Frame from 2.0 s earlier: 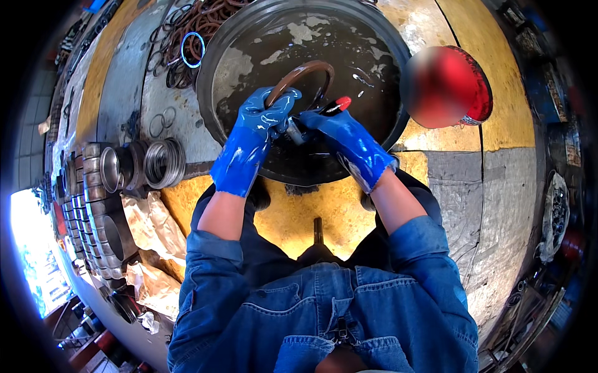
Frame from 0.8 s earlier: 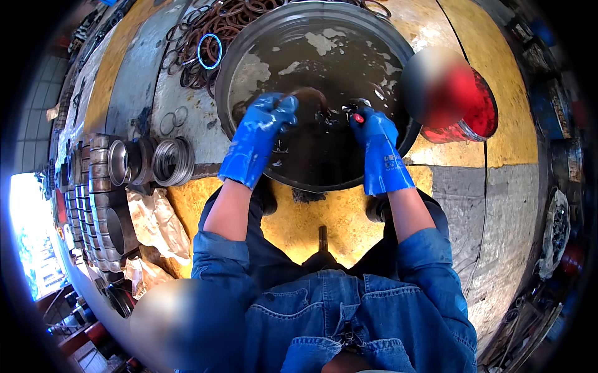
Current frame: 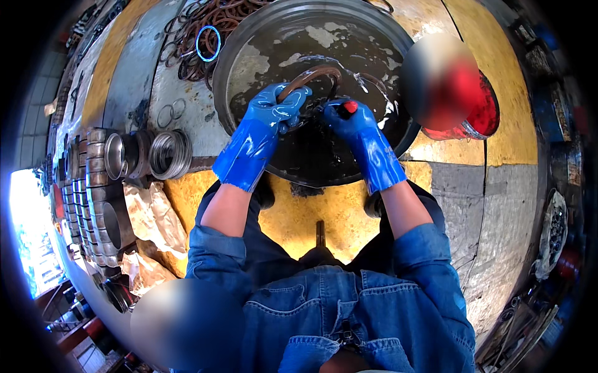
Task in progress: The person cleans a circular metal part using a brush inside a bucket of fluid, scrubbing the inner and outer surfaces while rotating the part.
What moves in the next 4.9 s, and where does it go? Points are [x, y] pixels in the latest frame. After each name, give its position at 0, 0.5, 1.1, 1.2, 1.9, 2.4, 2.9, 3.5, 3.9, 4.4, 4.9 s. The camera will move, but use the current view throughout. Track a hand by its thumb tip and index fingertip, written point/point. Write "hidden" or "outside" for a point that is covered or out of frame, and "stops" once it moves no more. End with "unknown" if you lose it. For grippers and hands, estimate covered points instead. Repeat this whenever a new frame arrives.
paint brush with red-tipped black handle: [336, 110] [336, 102] [327, 124] [338, 117] [363, 96] [365, 106] [358, 105] [345, 112] [300, 116] [324, 92] [338, 117]
rusty brown metal ring: [307, 96] [306, 99] [303, 95] [295, 97] [307, 102] [288, 87] [311, 95] [292, 100] [298, 113] [291, 111] [286, 104]
left hand: [300, 94]/[303, 94] [301, 96]/[300, 95] [290, 93]/[294, 90] [289, 94]/[292, 92] [290, 111]/[294, 98] [247, 85]/[259, 78] [281, 91]/[284, 93] [276, 101]/[280, 94] [277, 107]/[280, 100] [275, 100]/[280, 95] [277, 93]/[283, 88]
right hand: [326, 112]/[325, 109] [333, 104]/[330, 94] [325, 116]/[319, 118] [334, 116]/[334, 117] [363, 84]/[358, 84] [363, 93]/[357, 94] [343, 106]/[338, 107] [336, 114]/[339, 114] [300, 111]/[296, 95] [327, 114]/[322, 112] [339, 114]/[335, 118]

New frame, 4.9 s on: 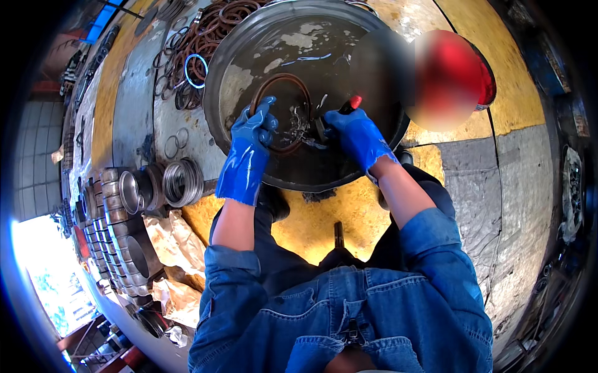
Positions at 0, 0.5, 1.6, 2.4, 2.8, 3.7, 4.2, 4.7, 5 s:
paint brush with red-tipped black handle: [336, 117] [341, 96] [327, 126] [340, 116] [351, 99] [326, 88] [328, 125] [328, 104] [328, 123]
rusty brown metal ring: [282, 113] [290, 110] [304, 104] [311, 116] [293, 121] [288, 112] [284, 104] [303, 109] [304, 107]
left hand: [272, 104]/[278, 98] [276, 104]/[283, 95] [289, 105]/[294, 98] [300, 116]/[295, 90] [283, 107]/[285, 103] [269, 105]/[273, 96] [271, 100]/[273, 91] [296, 106]/[298, 99] [297, 108]/[299, 100]
right hand: [337, 113]/[334, 118] [331, 99]/[330, 97] [317, 122]/[312, 122] [337, 118]/[339, 110] [344, 102]/[345, 97] [319, 90]/[315, 79] [316, 128]/[317, 127] [328, 106]/[324, 98] [318, 127]/[318, 128]

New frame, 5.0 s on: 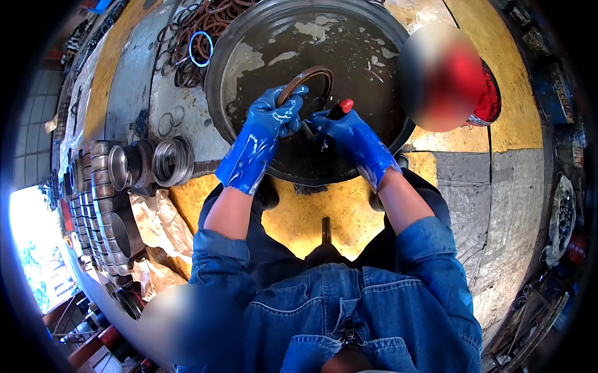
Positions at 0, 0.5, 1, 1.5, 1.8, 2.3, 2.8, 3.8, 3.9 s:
paint brush with red-tipped black handle: [326, 118] [335, 103] [343, 107] [347, 109] [348, 100] [330, 88] [344, 90] [330, 95] [329, 96]
rusty brown metal ring: [305, 99] [310, 97] [278, 82] [307, 94] [298, 112] [295, 108] [285, 97] [293, 99] [294, 99]
left hand: [298, 100]/[300, 91] [301, 100]/[302, 90] [252, 84]/[259, 73] [284, 96]/[274, 70] [289, 102]/[289, 96] [287, 98]/[289, 92] [268, 90]/[270, 81] [285, 97]/[287, 89] [286, 97]/[289, 89]
right hand: [316, 121]/[315, 122] [326, 105]/[325, 100] [327, 105]/[326, 108] [331, 111]/[339, 107] [347, 102]/[350, 98] [324, 89]/[321, 78] [334, 93]/[331, 82] [328, 100]/[321, 84] [329, 100]/[323, 85]

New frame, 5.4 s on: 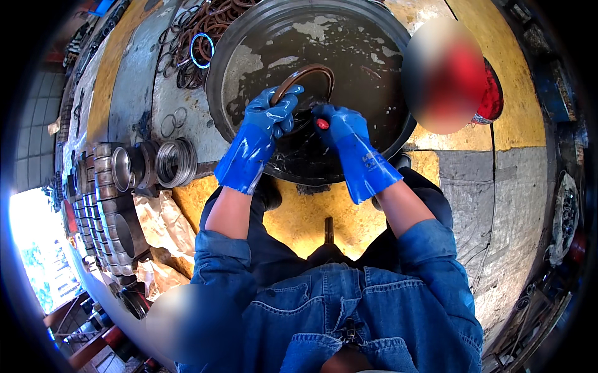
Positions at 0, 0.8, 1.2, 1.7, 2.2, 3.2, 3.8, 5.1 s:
paint brush with red-tipped black handle: [318, 119] [323, 119] [342, 95] [346, 84] [322, 126] [346, 105] [372, 74] [435, 73]
rusty brown metal ring: [303, 98] [282, 95] [293, 109] [293, 105] [279, 93] [268, 87] [317, 104] hidden
left hand: [294, 98]/[296, 91] [264, 89]/[270, 81] [273, 98]/[282, 92] [272, 97]/[284, 90] [259, 89]/[271, 83] [290, 119]/[289, 114] [325, 149]/[321, 146] [357, 78]/[359, 67]
right hand: [321, 120]/[318, 112] [312, 124]/[310, 116] [341, 99]/[336, 87] [338, 86]/[335, 79] [315, 119]/[311, 118] [337, 106]/[334, 98] [360, 76]/[361, 67] [438, 65]/[431, 61]

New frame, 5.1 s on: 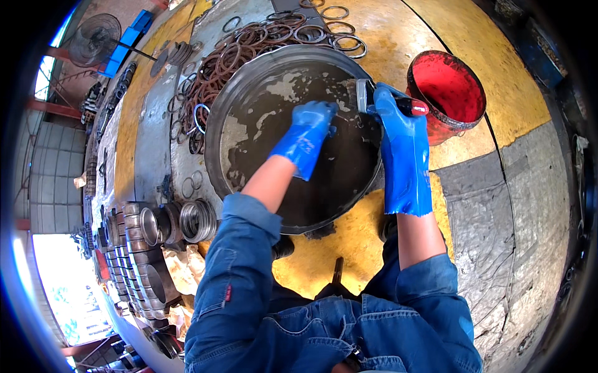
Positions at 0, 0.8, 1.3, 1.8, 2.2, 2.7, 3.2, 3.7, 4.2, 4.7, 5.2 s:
paint brush with red-tipped black handle: [385, 101] [354, 116] [317, 144] [319, 142] [301, 146] [355, 137] [328, 150] [343, 140] [332, 140] [332, 158] [305, 166]
rusty brown metal ring: hidden hidden [278, 174] [291, 175] [288, 176] [319, 167] [318, 166] [299, 166] [277, 165] [270, 159] [269, 164]
left hand: [331, 125]/[331, 113] [308, 170]/[310, 167] [263, 176]/[265, 175] [281, 184]/[280, 175] [290, 175]/[288, 166] [308, 174]/[305, 168] [305, 172]/[305, 168] [293, 170]/[292, 162] [273, 173]/[273, 164] [245, 155]/[251, 150] [239, 159]/[245, 153]
right hand: [383, 93]/[379, 90] [349, 110]/[346, 111] [306, 146]/[305, 147] [302, 138]/[301, 139] [304, 144]/[303, 142] [350, 127]/[350, 134] [321, 149]/[316, 147] [327, 144]/[327, 141] [329, 129]/[326, 132] [325, 158]/[328, 156] [293, 166]/[294, 166]

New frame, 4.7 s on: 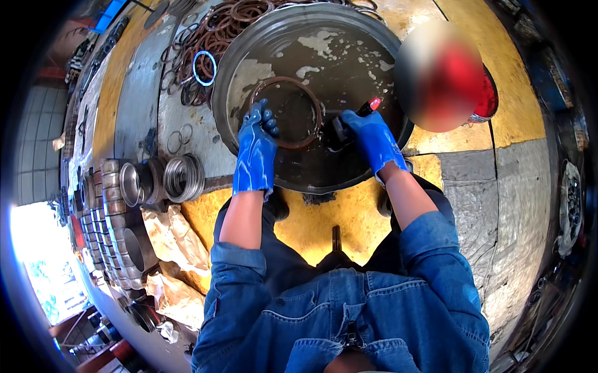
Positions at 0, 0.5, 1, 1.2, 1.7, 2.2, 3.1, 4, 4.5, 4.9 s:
paint brush with red-tipped black handle: [353, 121] [331, 124] [330, 131] [330, 120] [332, 117] [329, 119] [336, 112] [345, 105] [362, 113] [324, 108]
rusty brown metal ring: [286, 113] [285, 118] [282, 112] [296, 118] [304, 121] [307, 118] [311, 116] [307, 129] [304, 114] [301, 126]
left hand: [259, 104]/[265, 101] [252, 108]/[259, 102] [257, 106]/[270, 102] [277, 109]/[288, 106] [297, 116]/[305, 113] [302, 114]/[309, 112] [306, 115]/[311, 113] [311, 131]/[309, 127] [290, 118]/[295, 112] [286, 117]/[292, 113]
right hand: [347, 120]/[348, 119] [319, 121]/[317, 123] [319, 130]/[318, 132] [328, 123]/[323, 114] [327, 121]/[327, 114] [328, 118]/[323, 105] [333, 116]/[333, 107] [335, 101]/[331, 99] [353, 110]/[352, 111] [314, 106]/[310, 96]

